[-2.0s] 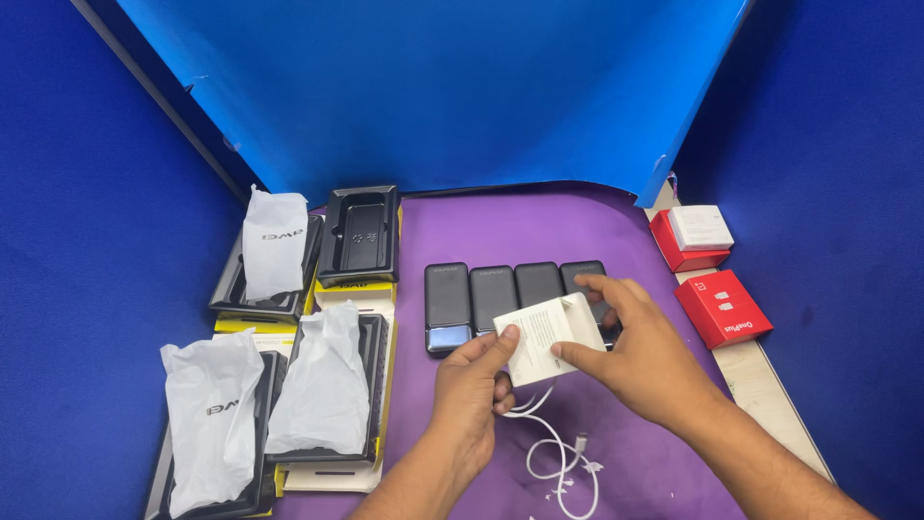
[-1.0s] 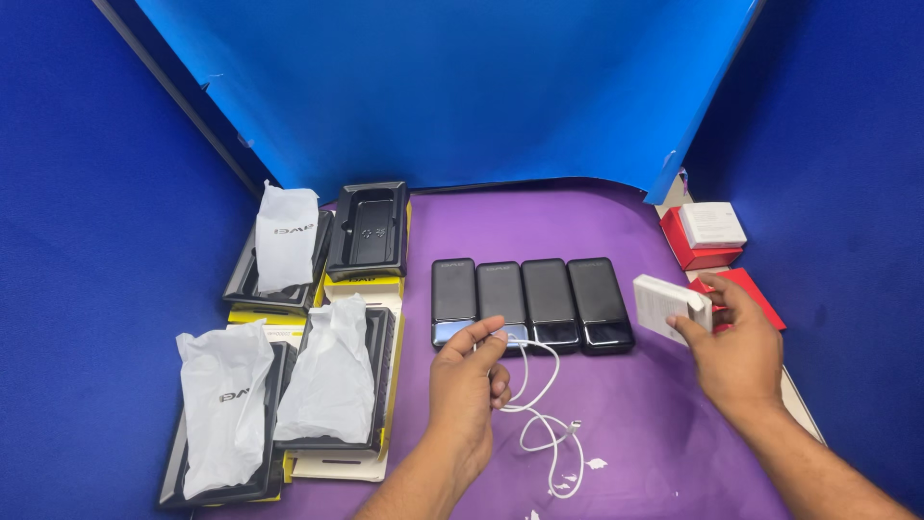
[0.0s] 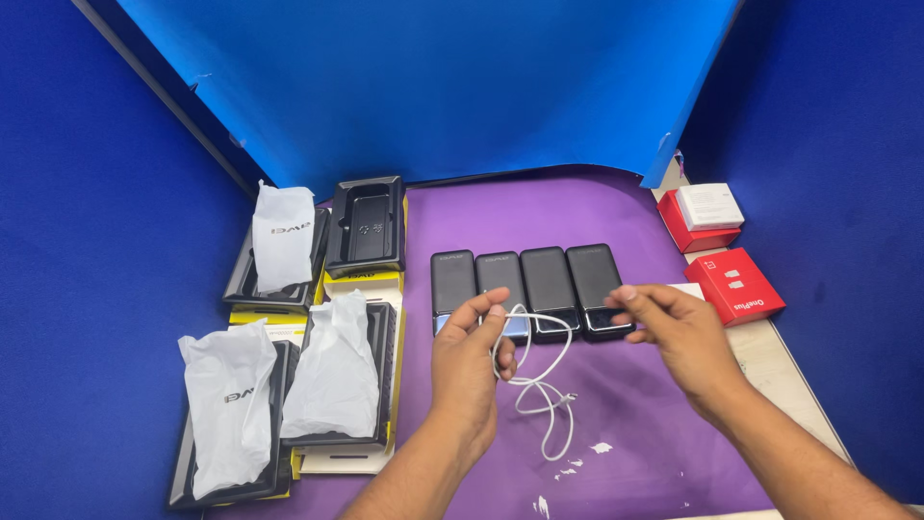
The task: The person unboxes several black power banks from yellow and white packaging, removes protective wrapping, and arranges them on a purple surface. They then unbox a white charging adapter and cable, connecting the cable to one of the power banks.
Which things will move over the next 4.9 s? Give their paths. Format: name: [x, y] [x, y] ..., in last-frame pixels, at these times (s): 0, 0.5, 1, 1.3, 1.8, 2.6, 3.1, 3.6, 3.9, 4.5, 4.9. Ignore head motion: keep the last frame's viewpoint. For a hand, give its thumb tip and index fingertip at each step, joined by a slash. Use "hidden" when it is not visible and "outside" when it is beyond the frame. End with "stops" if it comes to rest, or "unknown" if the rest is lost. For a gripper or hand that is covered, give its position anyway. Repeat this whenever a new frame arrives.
white charging cable: [537, 381] [537, 304] [619, 310] [624, 381] [572, 422] [562, 381] [607, 370] [591, 301] [590, 318] [577, 361] [532, 361]
left hand: [502, 310]/[508, 295] [452, 270]/[460, 249] [387, 283]/[384, 256] [441, 334]/[444, 315] [488, 362]/[479, 345] [539, 340]/[547, 361] [518, 380]/[500, 395] [419, 282]/[434, 263] [404, 285]/[422, 259] [409, 299]/[426, 281] [462, 336]/[472, 317]
right hand: [625, 296]/[613, 299] [620, 262]/[599, 266] [752, 268]/[744, 285] [671, 295]/[710, 316] [567, 315]/[594, 366] [601, 285]/[588, 312] [668, 278]/[652, 305] [699, 309]/[685, 330] [678, 332]/[668, 358] [617, 351]/[620, 376] [520, 381]/[528, 352]

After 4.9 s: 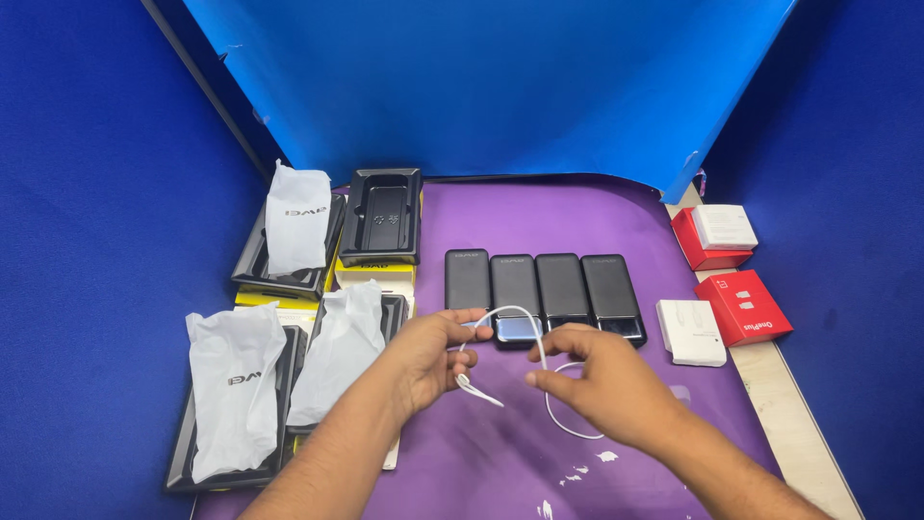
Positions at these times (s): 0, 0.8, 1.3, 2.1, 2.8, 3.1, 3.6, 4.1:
white charging cable: [543, 361] [594, 429] [642, 407] [577, 425] [659, 429] [721, 429] [719, 432] [691, 416]
left hand: [473, 332]/[481, 314] [558, 372]/[568, 380] [494, 320]/[500, 338] [506, 349]/[520, 363] [591, 382]/[592, 390] [617, 386]/[609, 372] [612, 352]/[597, 348] [613, 342]/[589, 336]
right hand: [531, 380]/[539, 353] [589, 341]/[587, 340] [640, 328]/[632, 326] [530, 365]/[512, 359] [617, 347]/[602, 356] [670, 351]/[654, 358] [642, 368]/[635, 377] [643, 330]/[632, 332]

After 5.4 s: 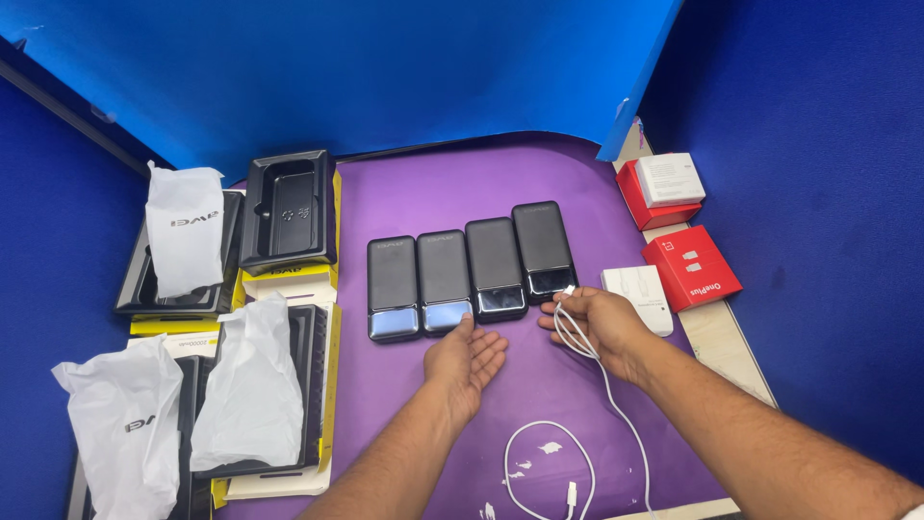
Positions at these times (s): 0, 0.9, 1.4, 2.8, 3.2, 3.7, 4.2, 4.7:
white charging cable: [612, 404] [552, 415] [539, 411] [581, 402] [576, 402] [585, 402] [576, 387] [586, 393]
black power bank with bluish display: [393, 287] [395, 287] [397, 243] stops
black power bank with bluish display: [445, 280] [447, 276] [445, 262] [444, 230] stops
black power bank: [495, 269] [500, 268] [493, 243] [496, 231] stops
black power bank: [544, 251] [544, 231] [544, 231] [544, 231] [544, 231] [544, 231] [545, 223] [550, 232]
left hand: [466, 315]/[486, 331] [413, 313]/[403, 336] [450, 322]/[394, 328] [463, 290]/[465, 289] [518, 284]/[520, 280] [538, 272]/[543, 267] [553, 269]/[536, 270] [547, 250]/[544, 263]
right hand: [568, 298]/[555, 300] [542, 311]/[530, 312] [541, 286]/[530, 287] [557, 294]/[543, 298] [573, 284]/[560, 284] [585, 272]/[573, 271] [575, 257]/[563, 255] [598, 256]/[581, 257]

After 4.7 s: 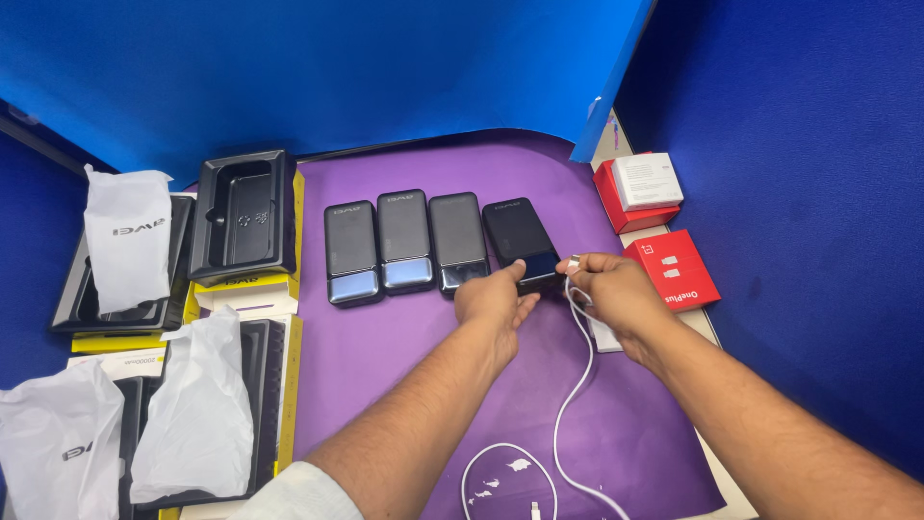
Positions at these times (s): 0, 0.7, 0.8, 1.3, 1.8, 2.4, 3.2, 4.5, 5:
small white cable box: [603, 335] [603, 335] [603, 335] [603, 335] [603, 335] [603, 335] [603, 335] [622, 330] [648, 320]
white charging cable: [560, 413] [580, 424] [578, 422] [576, 418] [574, 414] [572, 418] [589, 412] stops
left hand: [518, 262]/[516, 276] [516, 244]/[525, 256] [517, 248]/[523, 258] [523, 253]/[520, 272] [524, 255]/[520, 271] [514, 283]/[513, 290] [508, 473]/[474, 435] [529, 439]/[528, 440] [485, 402]/[483, 401]
right hand: [570, 268]/[554, 269] [549, 283]/[545, 292] [547, 280]/[543, 289] [549, 281]/[561, 276] [546, 279]/[578, 278] [536, 290]/[558, 286] [618, 282]/[630, 292] [601, 351]/[658, 299] [680, 310]/[655, 316]

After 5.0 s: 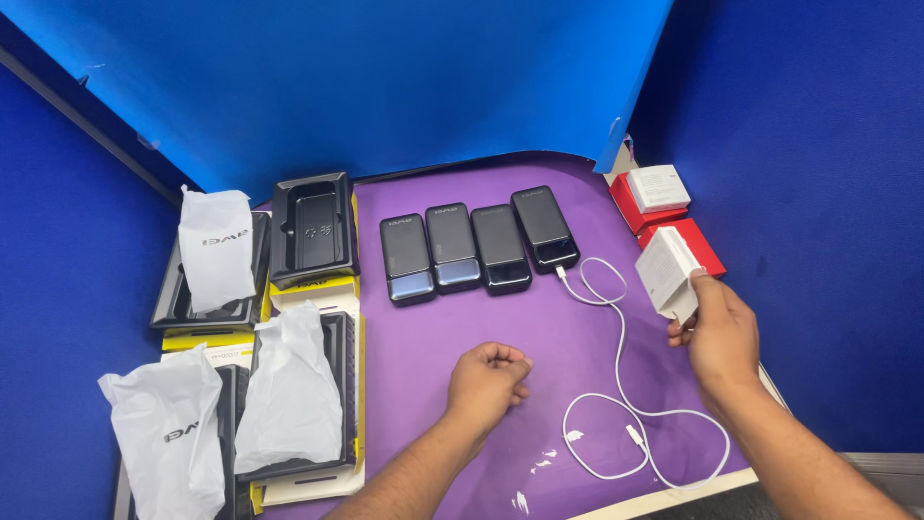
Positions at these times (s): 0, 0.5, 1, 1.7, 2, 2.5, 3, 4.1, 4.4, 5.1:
small white cable box: [670, 273] [680, 310] [672, 324] stops
small white cable box: [658, 188] [658, 188] [658, 188] [662, 185] [654, 202] [654, 219] [610, 242] [476, 284] [472, 287] [469, 323]
left hand: [529, 363]/[526, 364] [511, 375]/[508, 377] [516, 375]/[516, 376] [539, 331]/[540, 333] [539, 325]/[540, 325] [539, 329]/[540, 329] [540, 313]/[540, 321] [498, 332]/[443, 240] [495, 337]/[453, 243] [464, 317]/[445, 287]
right hand: [695, 276]/[673, 287] [677, 322]/[709, 296] [660, 326]/[702, 300] [638, 230]/[668, 171] [643, 227]/[671, 188] [647, 239]/[666, 210] [608, 266]/[623, 240] [490, 281]/[481, 267] [484, 281]/[472, 260] [492, 327]/[473, 297]

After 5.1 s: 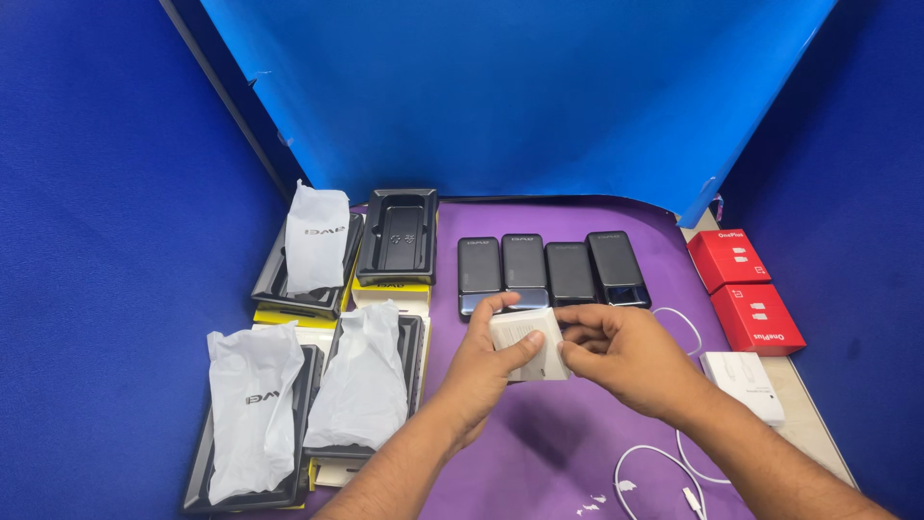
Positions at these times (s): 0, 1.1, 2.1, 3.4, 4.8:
small white cable box: [528, 344] [511, 338] [553, 372] [494, 324] [545, 340]
left hand: [537, 334]/[518, 303] [522, 305]/[489, 299] [558, 336]/[532, 338] [474, 286]/[467, 307] [528, 339]/[521, 306]
right hand: [563, 349]/[545, 317] [538, 334]/[530, 313] [554, 320]/[555, 311] [529, 373]/[528, 358] [591, 341]/[572, 342]

